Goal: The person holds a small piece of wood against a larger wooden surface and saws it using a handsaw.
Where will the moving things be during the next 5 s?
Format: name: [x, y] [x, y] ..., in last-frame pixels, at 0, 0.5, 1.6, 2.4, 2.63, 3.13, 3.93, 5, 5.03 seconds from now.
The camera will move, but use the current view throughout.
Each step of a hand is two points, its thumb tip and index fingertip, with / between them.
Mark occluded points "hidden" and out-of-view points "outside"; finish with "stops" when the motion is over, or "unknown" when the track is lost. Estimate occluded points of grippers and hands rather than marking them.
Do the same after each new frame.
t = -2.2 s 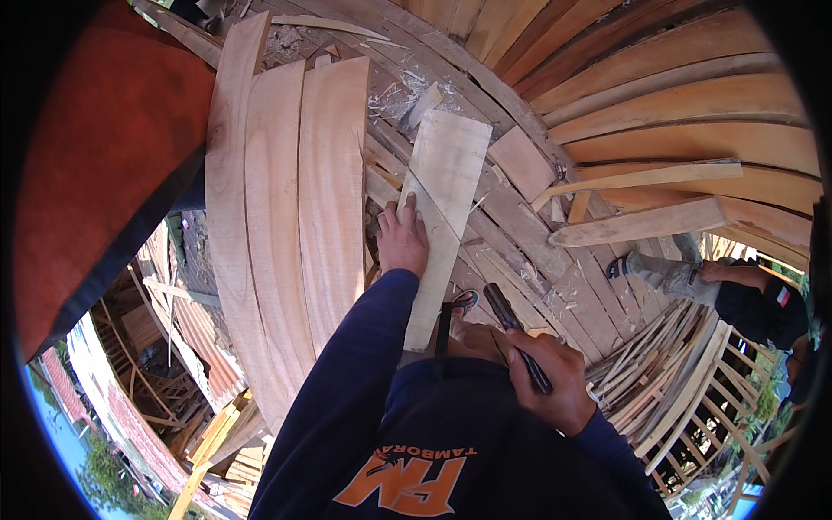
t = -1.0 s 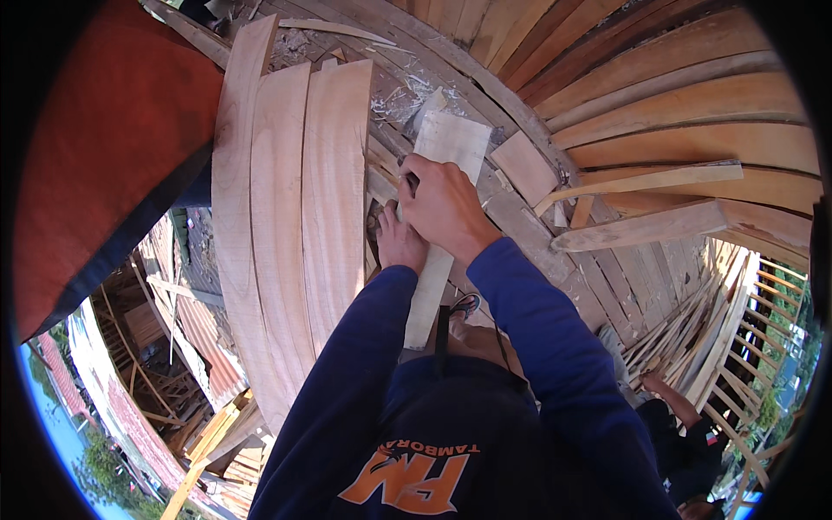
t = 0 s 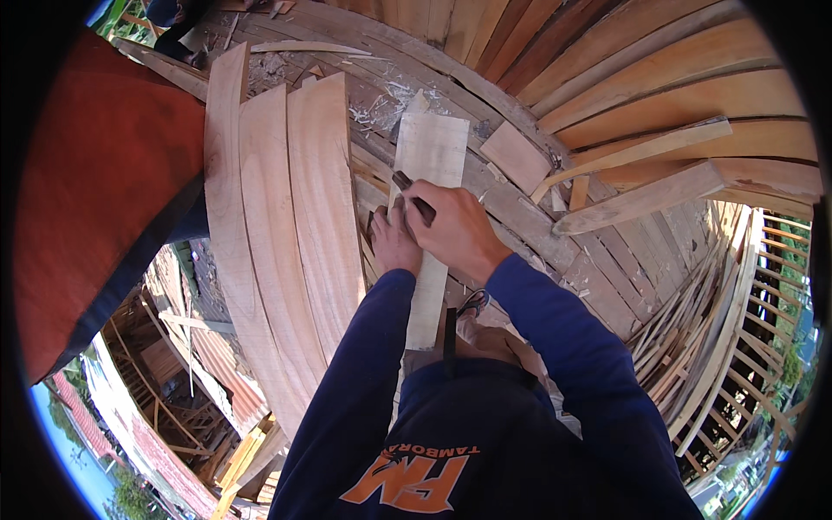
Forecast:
handsaw with dark brown handle: [400, 179] [413, 207] [394, 178] [422, 217] [403, 180] [396, 170] [470, 257] [397, 170] [395, 168]
right hand: [414, 210]/[415, 201] [451, 252]/[445, 236] [411, 212]/[414, 183] [463, 276]/[466, 239] [455, 245]/[456, 215] [432, 221]/[435, 195] [512, 321]/[515, 277] [437, 218]/[438, 192] [434, 215]/[434, 189]

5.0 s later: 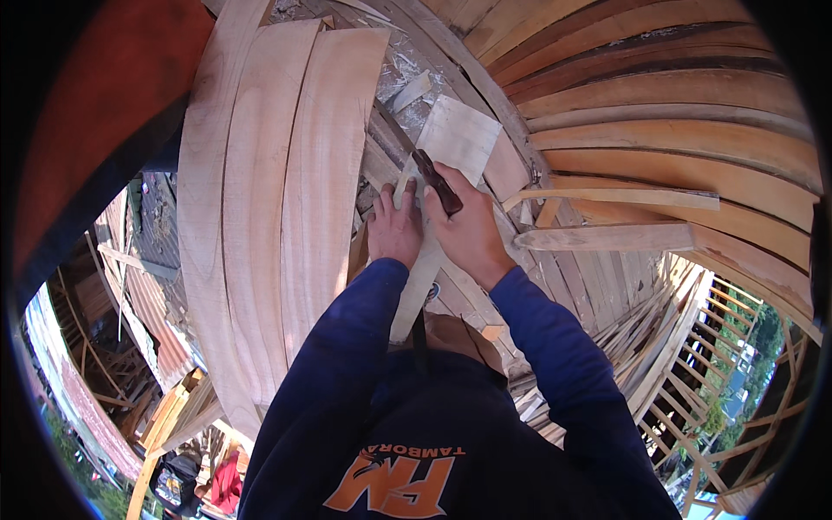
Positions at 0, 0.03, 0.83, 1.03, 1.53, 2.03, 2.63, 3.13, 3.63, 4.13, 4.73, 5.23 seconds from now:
handsaw with dark brown handle: [419, 156] [416, 153] [463, 243] [415, 162] [425, 180] [422, 165] [434, 157] [415, 174] [416, 170] [421, 166] [406, 148] [413, 176]
left hand: [414, 207]/[409, 180] [412, 207]/[407, 180] [410, 208]/[404, 181] [409, 210]/[402, 182] [409, 207]/[403, 179] [424, 204]/[414, 174] [432, 187]/[424, 166] [430, 185]/[423, 164] [428, 186]/[420, 165] [433, 186]/[423, 161] [413, 197]/[403, 168] [395, 198]/[377, 171]
right hand: [451, 217]/[454, 189] [448, 213]/[451, 186] [497, 300]/[500, 265] [444, 218]/[448, 188] [457, 242]/[461, 206] [442, 160]/[437, 146] [460, 147]/[458, 144] [441, 161]/[454, 185] [443, 160]/[456, 184] [446, 156]/[461, 180] [431, 177]/[433, 153] [406, 186]/[414, 156]

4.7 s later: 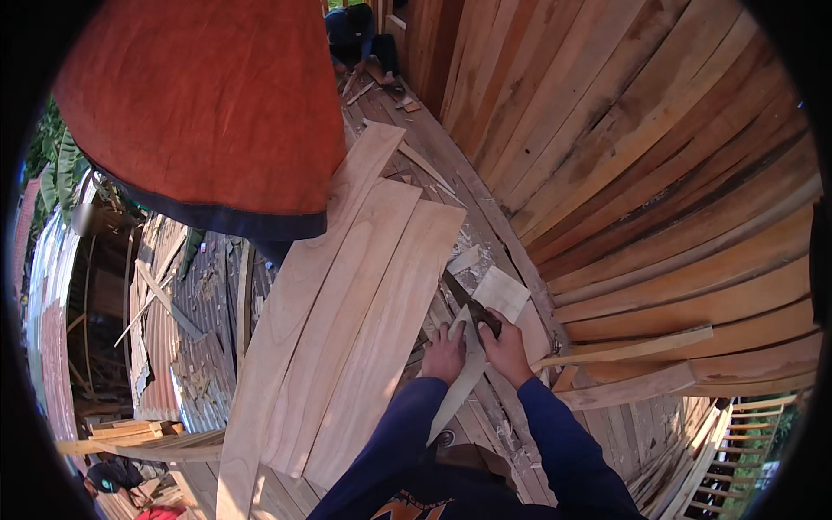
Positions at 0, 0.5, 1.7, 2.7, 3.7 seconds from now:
handsaw with dark brown handle: [471, 304] [470, 324] [614, 366] [651, 511] [717, 422]
left hand: [462, 344]/[460, 322] [449, 342]/[441, 318] [445, 330]/[434, 312] [574, 422]/[566, 419] [664, 426]/[661, 425]
right hand: [483, 327]/[487, 312] [466, 328]/[474, 311] [602, 448]/[623, 403] outside [719, 438]/[719, 430]

